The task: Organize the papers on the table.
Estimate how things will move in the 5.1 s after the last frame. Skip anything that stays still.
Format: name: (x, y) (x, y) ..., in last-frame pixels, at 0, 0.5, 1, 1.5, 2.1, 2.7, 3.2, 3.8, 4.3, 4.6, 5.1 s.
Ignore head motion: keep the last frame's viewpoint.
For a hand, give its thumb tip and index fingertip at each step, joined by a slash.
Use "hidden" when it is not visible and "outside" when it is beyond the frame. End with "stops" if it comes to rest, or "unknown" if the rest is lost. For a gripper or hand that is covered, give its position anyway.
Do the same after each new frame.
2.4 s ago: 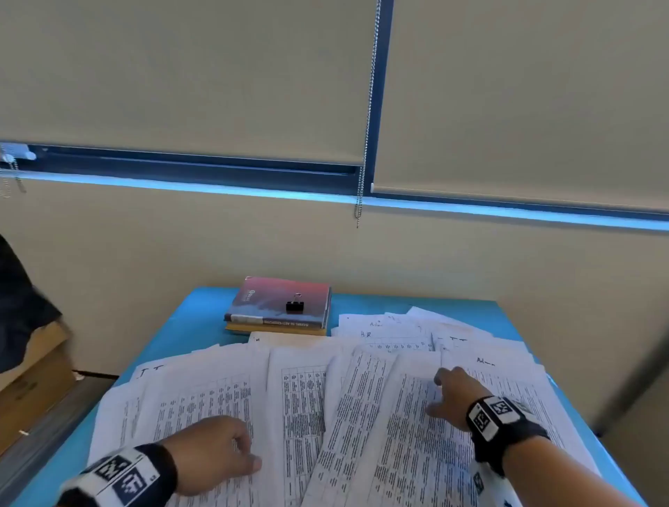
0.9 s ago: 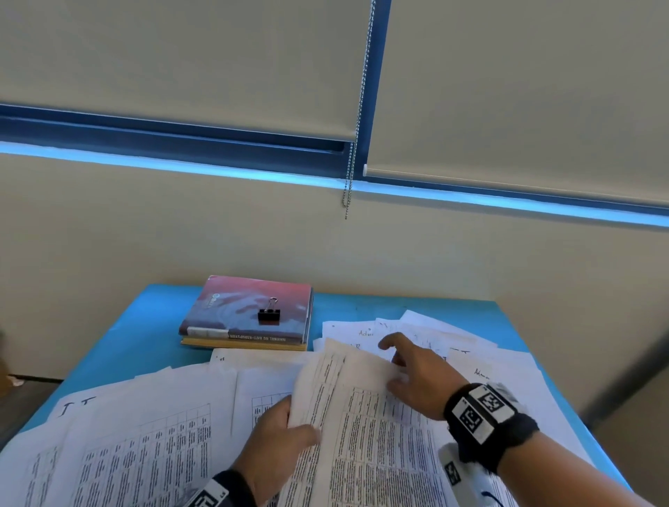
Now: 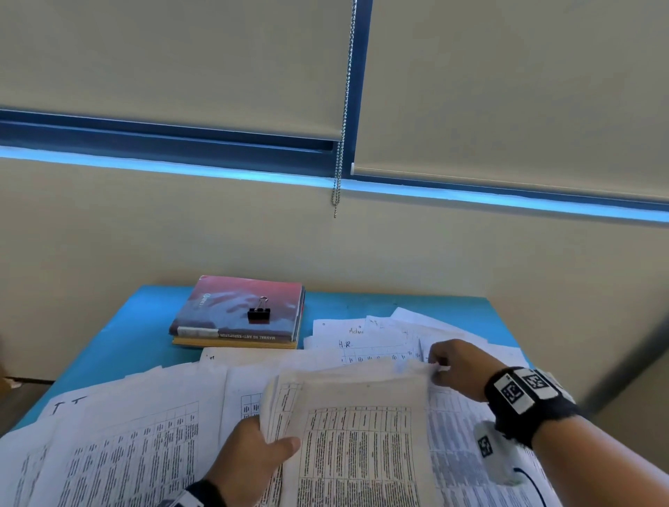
stack of printed papers: (355, 444) (341, 424) (300, 389) (262, 357) (249, 352) (267, 314) (248, 348) (250, 389) (258, 414) (254, 424) (229, 361)
left hand: (301, 440)/(303, 421) (280, 397)/(285, 375) (211, 352)/(216, 324) (174, 314)/(183, 291) (189, 376)/(188, 355) (150, 394)/(160, 358) (116, 399)/(128, 374) (129, 403)/(127, 376) (141, 435)/(147, 402) (93, 441)/(95, 355) (150, 349)/(158, 350)
right hand: (434, 377)/(436, 372) (356, 318)/(386, 304) (413, 237)/(421, 211) (343, 318)/(337, 307) (312, 370)/(308, 337) (324, 374)/(317, 358) (372, 395)/(364, 360) (370, 374)/(363, 361) (357, 397)/(354, 370) (356, 396)/(351, 388) (370, 304)/(411, 257)

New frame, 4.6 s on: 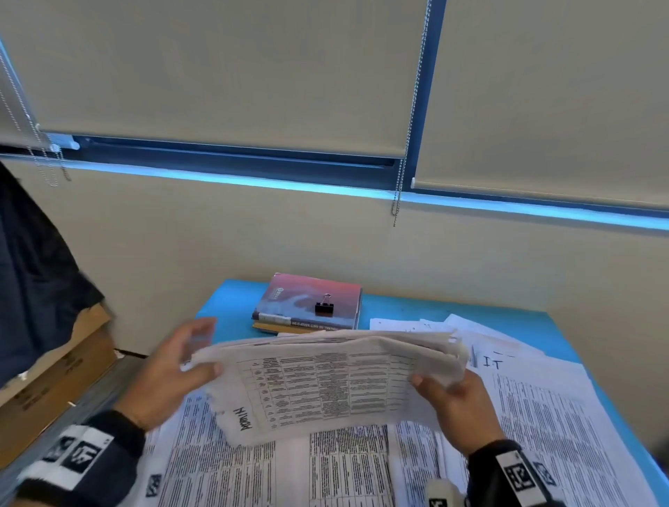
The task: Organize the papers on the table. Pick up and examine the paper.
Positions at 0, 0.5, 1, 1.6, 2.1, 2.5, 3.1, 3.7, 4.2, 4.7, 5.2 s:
stack of printed papers: (332, 385) (316, 332) (321, 333) (268, 346) (255, 383) (257, 385) (259, 390) stops
printed sheets marked I.T: (549, 429) (549, 429) (549, 429) (549, 429) (549, 429) (507, 402) (503, 439) (507, 453) (510, 455) (504, 446) (477, 436)
left hand: (229, 374)/(220, 320) (263, 316)/(267, 318) (278, 345)/(281, 331) (242, 365)/(239, 345) (237, 401)/(234, 381) (242, 399)/(246, 395) (240, 404)/(244, 394) (233, 403)/(242, 397) (239, 404)/(245, 399) stops
right hand: (413, 377)/(410, 368) (433, 293)/(469, 258) (366, 335)/(364, 317) (439, 372)/(440, 358) (525, 380)/(512, 355) (523, 369)/(525, 370) (490, 397)/(491, 389) (509, 407)/(508, 401) (505, 412)/(510, 401) (506, 419)/(498, 386) (492, 405)/(486, 395)

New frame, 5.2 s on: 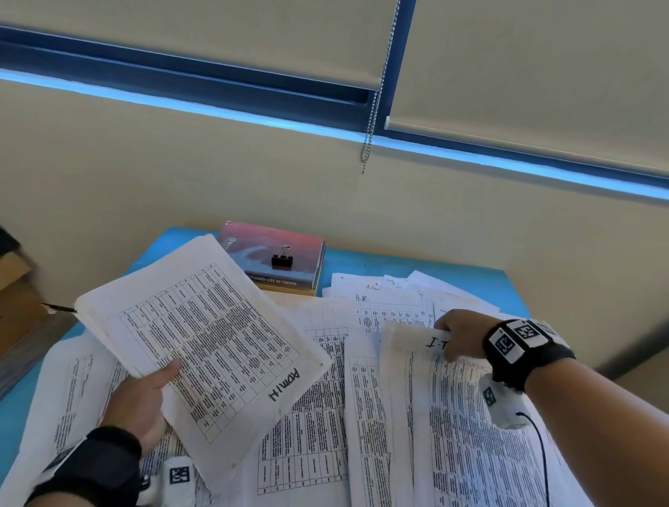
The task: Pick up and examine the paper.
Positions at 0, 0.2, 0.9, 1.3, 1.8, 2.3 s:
stack of printed papers: (206, 350) (208, 351) (261, 340) (260, 291) (291, 282) (270, 292)
printed sheets marked I.T: (470, 423) (450, 426) (289, 355) (274, 279) hidden hidden
left hand: (182, 359)/(189, 356) (181, 363)/(188, 355) (259, 326)/(270, 323) (269, 313)/(257, 296) (231, 299)/(236, 287) (243, 331)/(242, 339)
right hand: (450, 359)/(445, 350) (429, 359)/(427, 352) (326, 247)/(310, 236) (297, 185)/(313, 181) (359, 264)/(356, 247) (332, 319)/(326, 301)

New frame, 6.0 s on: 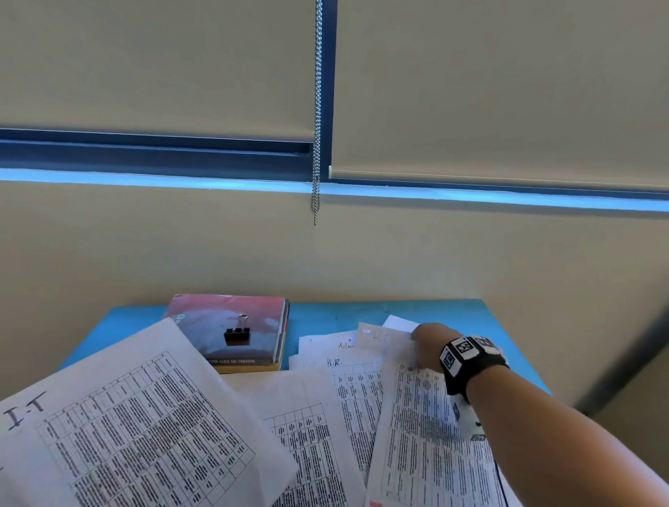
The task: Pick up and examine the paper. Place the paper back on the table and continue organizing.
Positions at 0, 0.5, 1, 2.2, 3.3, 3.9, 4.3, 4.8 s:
stack of printed papers: hidden hidden hidden (185, 440) (240, 369) (199, 394) (216, 468) (216, 469)

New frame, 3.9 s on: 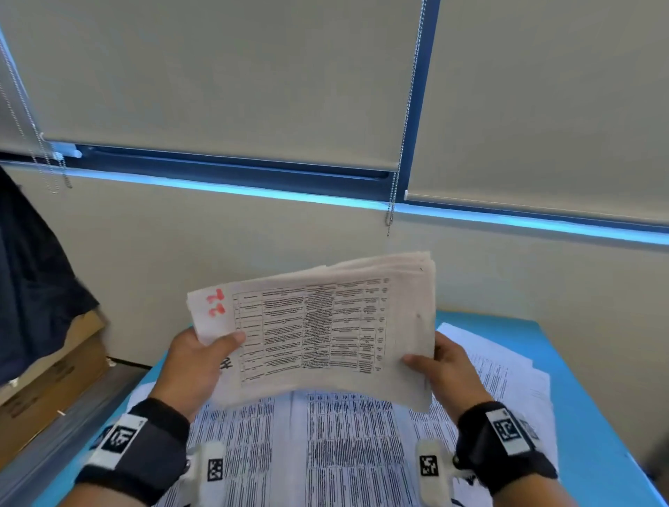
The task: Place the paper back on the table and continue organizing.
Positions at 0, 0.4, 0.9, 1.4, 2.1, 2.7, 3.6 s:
stack of printed papers: (317, 332) (325, 381) (324, 382) (320, 376) (324, 317) (243, 355) (215, 383)
left hand: (242, 334)/(245, 320) (232, 339)/(243, 348) (231, 336)/(234, 351) (318, 358)/(316, 312) (284, 324)/(283, 303) (225, 364)/(226, 351) (194, 407)/(205, 392)
right hand: (408, 360)/(402, 340) (410, 365)/(406, 349) (412, 369)/(414, 354) (388, 350)/(382, 338) (375, 329)/(373, 316) (374, 376)/(370, 360) (325, 399)/(337, 365)

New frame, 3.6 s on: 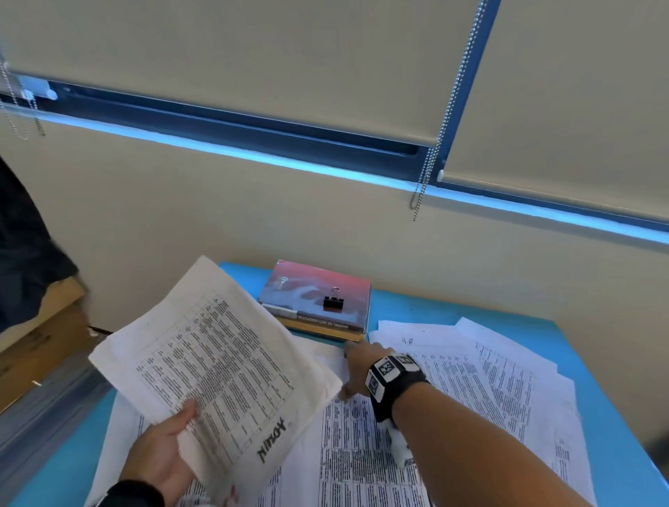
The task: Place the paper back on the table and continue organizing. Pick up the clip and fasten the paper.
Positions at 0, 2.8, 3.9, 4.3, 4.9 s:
stack of printed papers: (217, 376) hidden hidden (304, 353) (356, 374)
printed table sheets: (455, 387) hidden hidden (571, 336) (484, 379)

